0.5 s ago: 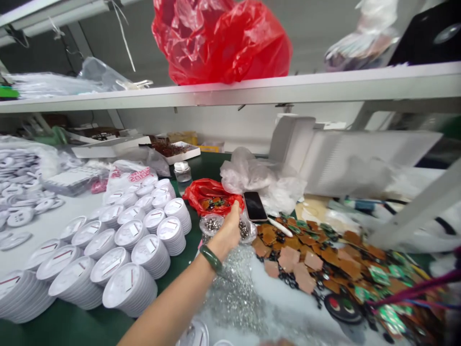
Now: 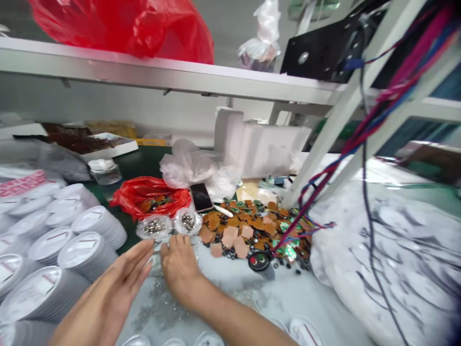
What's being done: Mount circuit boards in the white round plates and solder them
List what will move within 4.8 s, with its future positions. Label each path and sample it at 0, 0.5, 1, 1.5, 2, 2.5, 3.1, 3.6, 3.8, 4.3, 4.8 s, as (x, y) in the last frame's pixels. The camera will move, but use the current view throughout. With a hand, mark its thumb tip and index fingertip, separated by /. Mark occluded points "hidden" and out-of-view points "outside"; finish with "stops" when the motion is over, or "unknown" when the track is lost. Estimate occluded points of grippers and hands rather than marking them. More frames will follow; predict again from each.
hanging electric screwdriver with red and green buttons: (260, 262) (260, 262) (231, 245) (229, 240) (226, 251) (237, 263) (255, 281) stops
brown circuit board: hidden hidden hidden hidden (307, 247) (335, 319) (335, 331) (309, 334) stops
left hand: (128, 251)/(145, 241) (238, 294)/(223, 257) (241, 250)/(230, 246) (235, 252)/(224, 241) (237, 262)/(224, 253) unknown
right hand: (160, 261)/(162, 252) (319, 314)/(304, 316) (321, 294)/(307, 293) (279, 247)/(273, 241) (321, 250)/(308, 239) (355, 314)/(333, 302) (351, 322)/(337, 318) (316, 316)/(309, 323) (314, 315)/(309, 328) (310, 267)/(298, 260) (291, 246)/(289, 241)

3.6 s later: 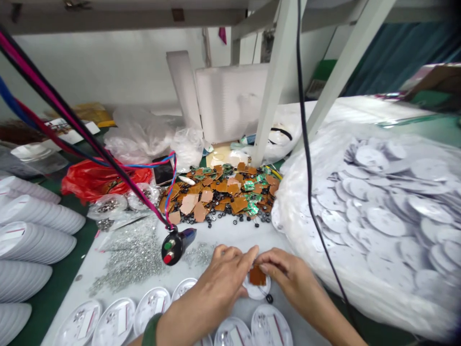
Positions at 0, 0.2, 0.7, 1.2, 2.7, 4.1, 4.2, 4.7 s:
left hand: (237, 289)/(260, 251) (236, 288)/(259, 254) (254, 280)/(259, 278) (238, 301)/(249, 268) (220, 299)/(228, 261) (228, 313)/(231, 267) (228, 310)/(227, 263) (221, 295)/(227, 251)
right hand: (261, 262)/(254, 268) (260, 261)/(254, 272) (261, 220)/(251, 216) (249, 203)/(249, 199) (231, 270)/(227, 277) (234, 266)/(229, 275) (235, 265)/(230, 273) (235, 262)/(230, 270)

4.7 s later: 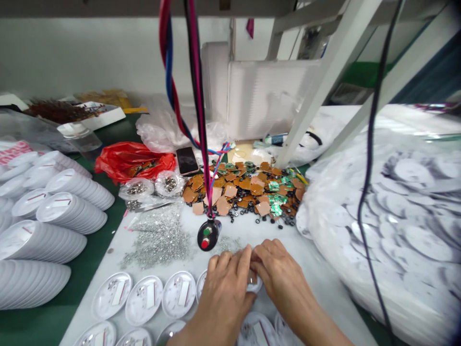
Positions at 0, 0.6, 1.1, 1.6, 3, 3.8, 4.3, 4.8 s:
brown circuit board: hidden hidden (274, 220) (247, 279) (217, 286) stops
brown circuit board: hidden hidden hidden hidden hidden hidden (255, 226) (185, 291)
left hand: (243, 289)/(251, 248) (242, 285)/(249, 252) (234, 263)/(249, 258) (201, 277)/(217, 260) (207, 305)/(221, 258) (213, 292)/(221, 287) (181, 312)/(198, 271) (172, 309)/(186, 270)
right hand: (258, 260)/(253, 267) (264, 205)/(260, 207) (274, 222)/(273, 213) (260, 277)/(254, 280) (225, 270)/(217, 281) (247, 219)/(243, 221) (257, 224)/(256, 223) (187, 279)/(188, 287)

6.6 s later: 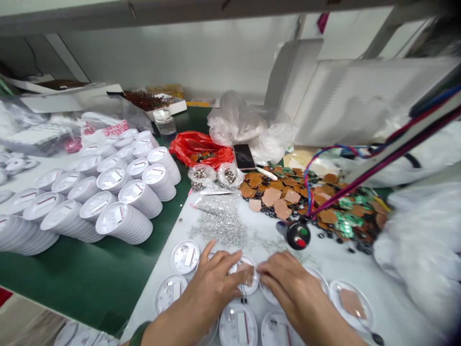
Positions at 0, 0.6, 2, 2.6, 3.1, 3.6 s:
left hand: (242, 285)/(249, 276) (231, 278)/(244, 276) outside/(241, 315) outside/(242, 317) outside/(240, 324) outside/(239, 312)
right hand: (268, 273)/(260, 282) (305, 201)/(307, 193) unknown

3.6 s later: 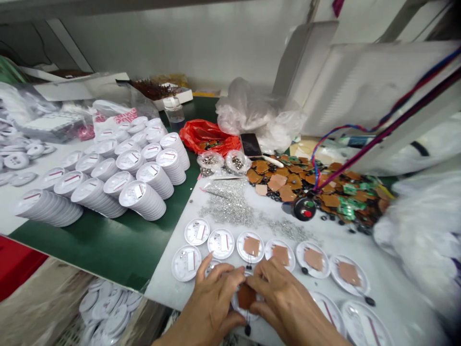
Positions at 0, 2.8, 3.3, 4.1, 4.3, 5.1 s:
brown circuit board: hidden hidden (278, 309) (250, 303) (247, 298) (246, 293)
left hand: (242, 309)/(246, 276) (249, 311)/(245, 282) (246, 312)/(247, 284) (248, 320)/(249, 283) (249, 321)/(249, 282) (252, 315)/(252, 295)

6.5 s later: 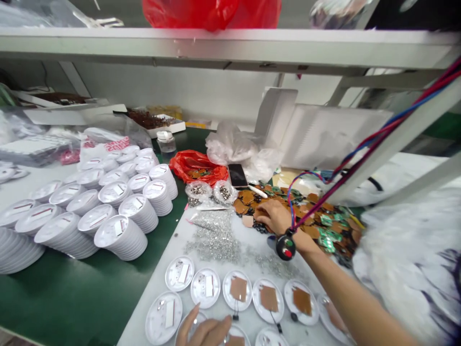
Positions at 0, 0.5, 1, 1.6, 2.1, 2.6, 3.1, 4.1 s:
brown circuit board: hidden hidden (242, 302) (221, 274) (208, 278) stops

